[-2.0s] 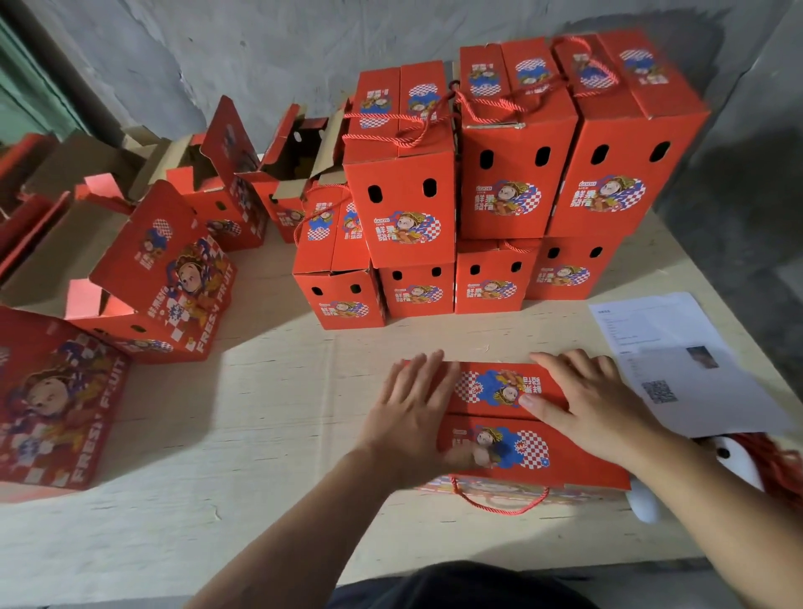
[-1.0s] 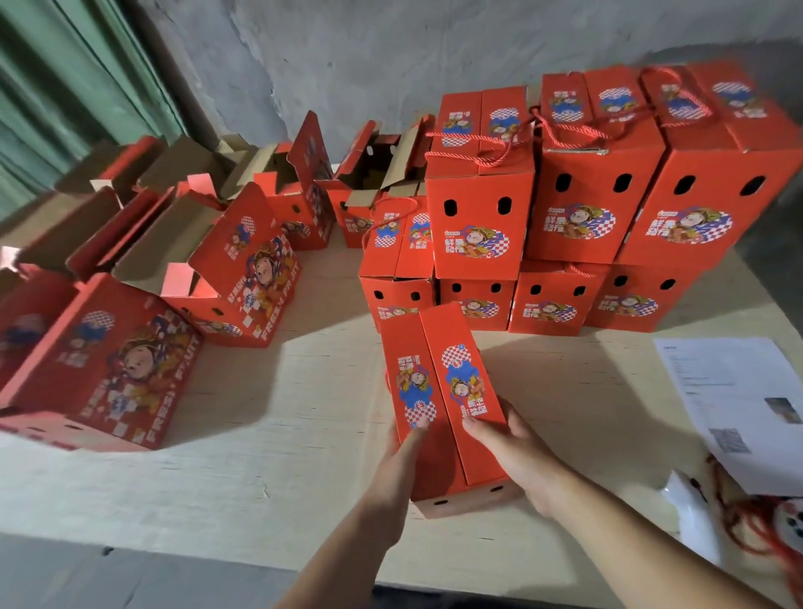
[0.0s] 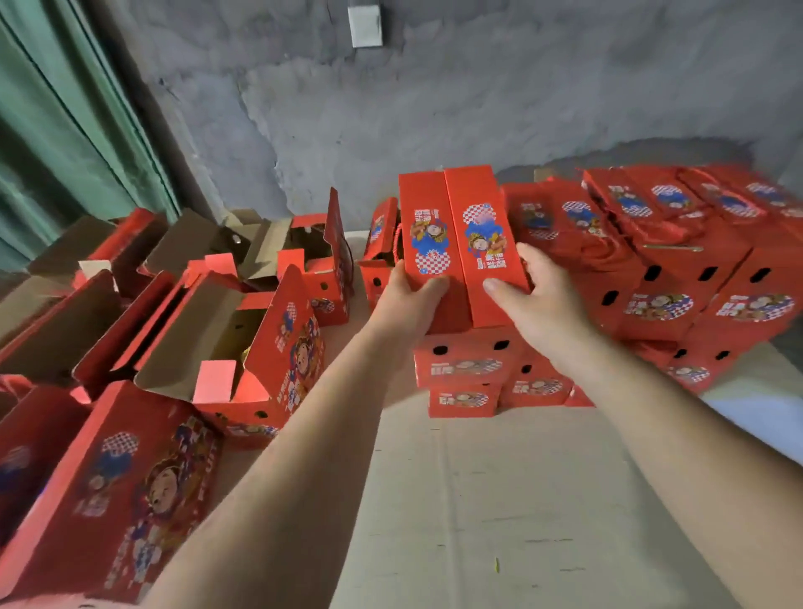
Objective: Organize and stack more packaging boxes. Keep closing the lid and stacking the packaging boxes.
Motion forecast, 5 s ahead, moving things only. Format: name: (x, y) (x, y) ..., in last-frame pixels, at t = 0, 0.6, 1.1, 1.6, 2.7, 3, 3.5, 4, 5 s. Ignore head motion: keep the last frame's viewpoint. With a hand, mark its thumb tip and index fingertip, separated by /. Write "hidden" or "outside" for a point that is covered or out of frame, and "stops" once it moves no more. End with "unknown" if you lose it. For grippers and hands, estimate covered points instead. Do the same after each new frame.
red fruit gift box: (113, 496) (113, 496) (113, 496) (113, 496) (157, 486) (226, 516) (399, 546) (506, 533) (510, 541)
left hand: (448, 282)/(433, 264) (434, 347)/(429, 301) (458, 340)/(446, 316) (213, 504)/(228, 482) outside/(168, 544) outside/(229, 533) outside/(413, 545) outside/(488, 499) outside/(482, 509)
right hand: (482, 281)/(491, 251) (422, 384)/(442, 311) (443, 385)/(461, 310) (225, 555)/(182, 469) (226, 498)/(224, 528) (305, 500)/(319, 528) (497, 496)/(474, 497) (571, 506)/(589, 466) (581, 532)/(594, 486)

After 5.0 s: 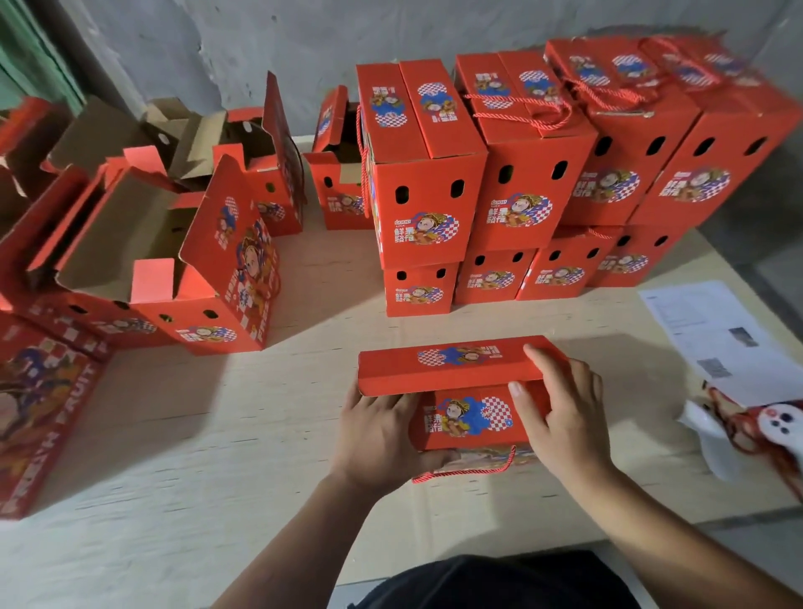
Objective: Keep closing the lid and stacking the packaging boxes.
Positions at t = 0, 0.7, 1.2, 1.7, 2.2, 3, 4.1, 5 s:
left hand: (463, 449)/(431, 375) (459, 444)/(420, 375) (413, 388)/(365, 351) (422, 392)/(382, 340) (407, 370)/(375, 331) (447, 387)/(425, 366) (438, 384)/(402, 365) (455, 395)/(406, 349)
right hand: (519, 383)/(533, 347) (515, 380)/(546, 340) (501, 394)/(533, 343) (501, 386)/(527, 343) (495, 379)/(509, 328) (446, 416)/(504, 341) (477, 385)/(487, 350) (495, 382)/(486, 350)

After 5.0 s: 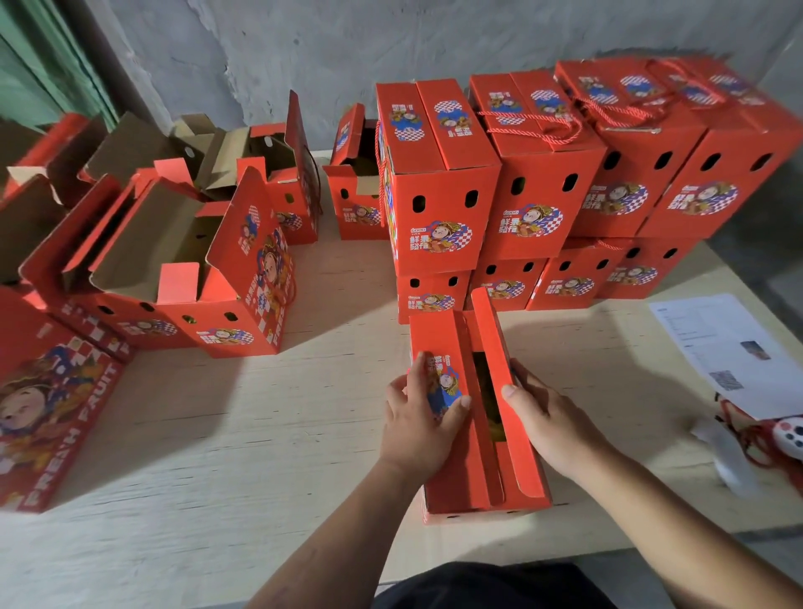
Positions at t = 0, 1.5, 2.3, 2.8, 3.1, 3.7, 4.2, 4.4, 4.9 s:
red fruit gift box: (474, 408) (496, 423) (465, 428) (473, 427) (472, 428) (471, 450) (476, 483) (489, 453) (468, 403)
left hand: (469, 396)/(421, 352) (446, 441)/(447, 355) (397, 393)/(374, 366) (415, 365)/(395, 331) (410, 352)/(360, 324) (410, 410)/(417, 451) (416, 365)/(445, 378) (365, 373)/(377, 373) (476, 425)/(426, 378)
right hand: (508, 383)/(499, 354) (495, 389)/(493, 341) (467, 408)/(463, 356) (469, 401)/(461, 352) (465, 404)/(485, 351) (503, 376)/(501, 350) (414, 424)/(415, 424) (460, 233)/(455, 282) (416, 248)/(412, 283)

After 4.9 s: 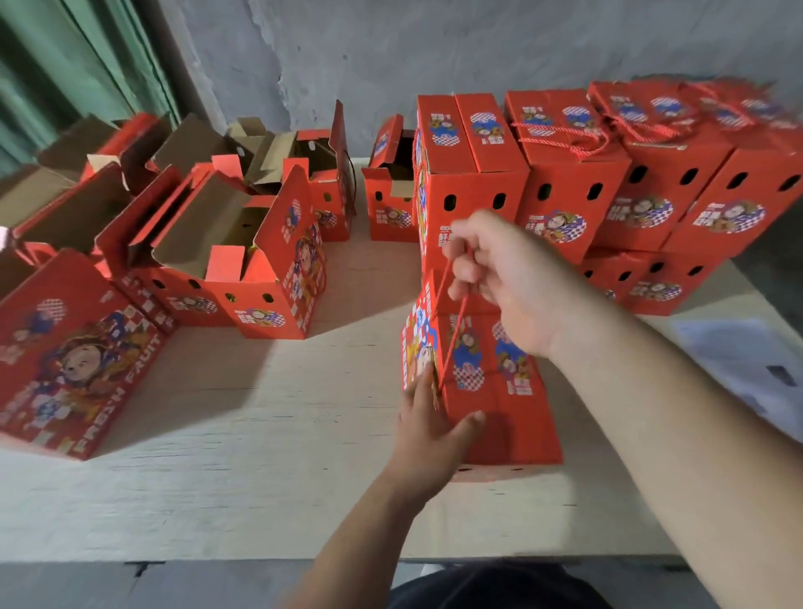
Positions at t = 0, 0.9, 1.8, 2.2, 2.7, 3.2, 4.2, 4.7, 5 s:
red fruit gift box: (483, 377) (464, 368) (464, 373) (438, 366) (374, 331) (356, 305) (382, 248) stops
red fruit gift box: (253, 256) (253, 256) (253, 256) (253, 256) (253, 256) (253, 256) (253, 256) (268, 253) (295, 279)
left hand: (488, 402)/(444, 360) (448, 386)/(444, 376) (438, 397)/(431, 382) (410, 408)/(405, 383) (320, 368)/(327, 352) (307, 339)/(316, 324) (278, 286)/(280, 276) (243, 313)/(242, 284) (285, 350)/(290, 311)
right hand: (447, 230)/(441, 262) (485, 402)/(502, 377) (526, 401)/(509, 399) (485, 422)/(465, 394) (378, 390)/(387, 367) (362, 350)/(372, 325) (347, 271)/(342, 274) (273, 318)/(270, 261) (329, 323)/(327, 290)

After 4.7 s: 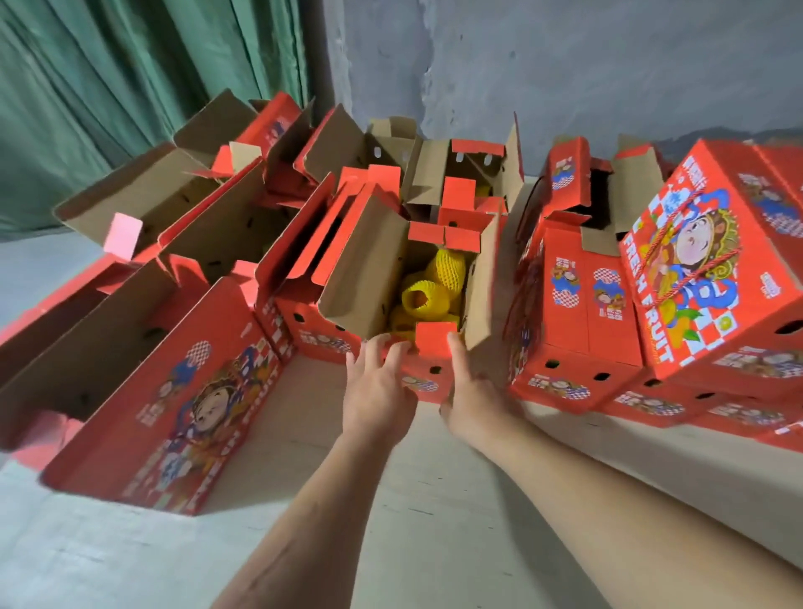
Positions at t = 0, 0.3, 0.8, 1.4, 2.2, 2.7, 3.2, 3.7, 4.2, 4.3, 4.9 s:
red fruit gift box: (420, 295) (457, 340) (623, 485) (714, 521) (739, 569) (752, 575) (736, 564) (753, 577) (759, 580) (752, 576) (747, 578)
left hand: (406, 385)/(406, 345) (479, 469)/(490, 414) outside (700, 546)/(656, 448) outside/(781, 557) outside (773, 558)/(745, 507) outside/(771, 537) outside outside/(802, 603) outside/(772, 581)
right hand: (441, 398)/(454, 328) (519, 425)/(520, 379) outside/(777, 541) outside outside outside outside outside outside outside outside

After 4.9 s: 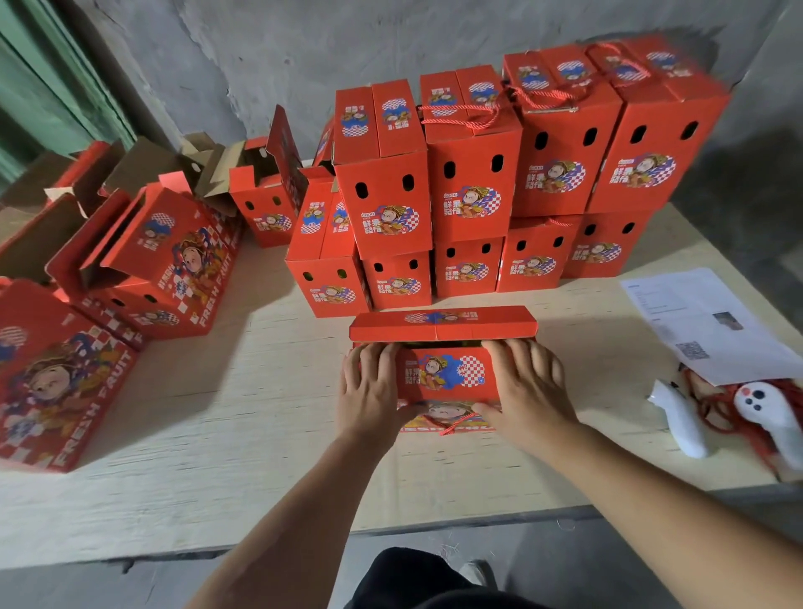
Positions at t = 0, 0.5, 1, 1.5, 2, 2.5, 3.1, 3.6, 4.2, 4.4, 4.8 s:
red fruit gift box: (443, 369) (441, 374) (443, 366) (445, 362) (445, 357) (449, 366) (454, 385) (449, 368) (448, 362) (448, 362) (451, 374)
left hand: (426, 409)/(391, 346) (423, 400)/(386, 354) (405, 343)/(401, 328) (412, 343)/(395, 354) (444, 375)/(399, 342) (449, 410)/(398, 361) (447, 432)/(402, 383) (447, 402)/(400, 350) (419, 355)/(405, 334) (418, 355)/(404, 335) (440, 407)/(418, 343)
right hand: (473, 409)/(490, 342) (483, 415)/(502, 362) (477, 402)/(496, 342) (467, 412)/(493, 349) (461, 398)/(480, 316) (471, 347)/(478, 326) (477, 389)/(440, 307) (460, 339)/(450, 302) (457, 338)/(450, 298) (457, 339)/(449, 297) (461, 326)/(464, 312)

